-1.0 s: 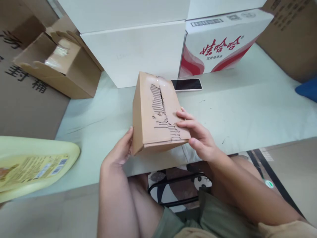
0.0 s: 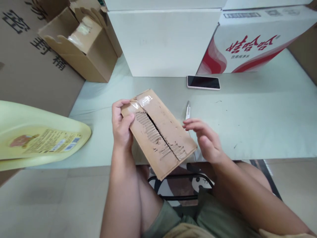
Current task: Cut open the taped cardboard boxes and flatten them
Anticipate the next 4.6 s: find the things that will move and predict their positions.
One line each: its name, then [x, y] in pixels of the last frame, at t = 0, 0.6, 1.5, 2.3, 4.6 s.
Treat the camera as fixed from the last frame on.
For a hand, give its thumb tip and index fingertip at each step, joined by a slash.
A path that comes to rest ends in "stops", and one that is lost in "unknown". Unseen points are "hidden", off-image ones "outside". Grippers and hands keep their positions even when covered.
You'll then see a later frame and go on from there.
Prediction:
small brown cardboard box: [158, 134] [166, 138] [180, 144] [179, 144] [172, 114]
white utility knife: [188, 112] [191, 115] [195, 131] [194, 132] hidden
left hand: [135, 111]/[127, 104] [142, 113]/[135, 106] [159, 117]/[163, 113] [160, 117]/[163, 113] [129, 105]/[136, 99]
right hand: [196, 135]/[182, 130] [199, 119]/[195, 115] [191, 138]/[179, 127] [191, 138]/[178, 127] [193, 136]/[186, 118]

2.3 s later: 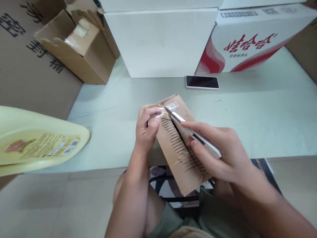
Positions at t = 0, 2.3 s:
small brown cardboard box: [179, 145] [171, 115]
left hand: [159, 118]/[163, 114] [128, 106]/[134, 100]
right hand: [191, 139]/[178, 128] [193, 137]/[185, 118]

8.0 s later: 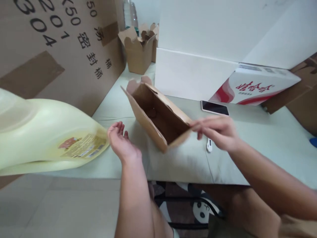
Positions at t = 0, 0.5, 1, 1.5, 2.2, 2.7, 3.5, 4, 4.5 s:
small brown cardboard box: [158, 118] [189, 134] [193, 138] [187, 137] [197, 120] [203, 139] [193, 148] [189, 148] [201, 153]
white utility knife: [210, 143] [210, 143] [210, 143] [210, 143] [210, 143] [210, 143] [210, 143] [209, 135] [271, 135]
left hand: [114, 127]/[117, 124] [161, 120]/[165, 121] unknown
right hand: [198, 126]/[198, 139] [220, 151]/[222, 141] [224, 155]/[219, 142] [229, 151]/[224, 131] [232, 164]/[233, 133] [230, 161]/[217, 148] [230, 167]/[217, 156] [206, 146]/[202, 139] [268, 147]/[272, 138]

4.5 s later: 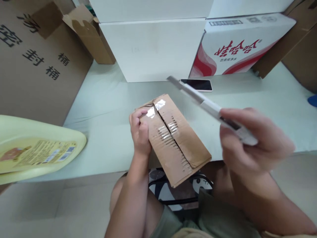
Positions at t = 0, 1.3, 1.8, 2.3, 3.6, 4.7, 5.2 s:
small brown cardboard box: [172, 139] [168, 140] [174, 140] [192, 139] [212, 142] [219, 134] [222, 135]
white utility knife: [214, 110] [175, 131] [183, 135] [214, 98] [207, 118] stops
left hand: [144, 121]/[147, 112] [146, 122]/[149, 115] [147, 121]/[149, 115] [155, 124]/[151, 117] [173, 140]/[152, 129] [153, 139]/[155, 137] [146, 144]/[148, 143]
right hand: [218, 124]/[212, 113] [182, 139]/[170, 127] [187, 142]/[173, 132] [222, 116]/[208, 106] [205, 125]/[195, 126] [219, 141]/[215, 97] [225, 117]/[218, 105]

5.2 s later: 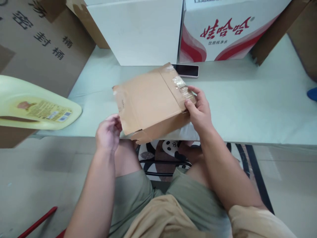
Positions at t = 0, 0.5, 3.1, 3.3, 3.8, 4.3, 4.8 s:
small brown cardboard box: [154, 104] [141, 118] [288, 11] [288, 18] stops
left hand: [117, 117]/[122, 117] [101, 113]/[110, 115] [127, 122]/[129, 123] [126, 122]/[129, 123] [123, 119]/[126, 123] [116, 94]/[122, 98] [106, 90]/[115, 93]
right hand: [183, 98]/[185, 88] [181, 102]/[181, 92] [246, 70]/[255, 62] [230, 92]/[240, 81] [216, 105]/[213, 99] [217, 107]/[216, 103] [214, 107]/[214, 105]

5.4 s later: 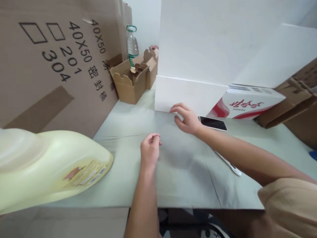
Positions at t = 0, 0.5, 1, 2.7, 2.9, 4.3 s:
small brown cardboard box: [129, 83] [117, 96] [169, 132] [194, 156] [193, 157] [193, 159]
left hand: [157, 137]/[160, 137] [142, 137]/[146, 138] [123, 143]/[120, 138] [191, 134]/[197, 130] [190, 134]/[196, 131] [192, 145]/[186, 146]
right hand: [176, 117]/[168, 114] [108, 110]/[110, 113] [200, 148]/[200, 159] [245, 166]/[238, 159] [251, 169]/[235, 151] [255, 178]/[237, 161]

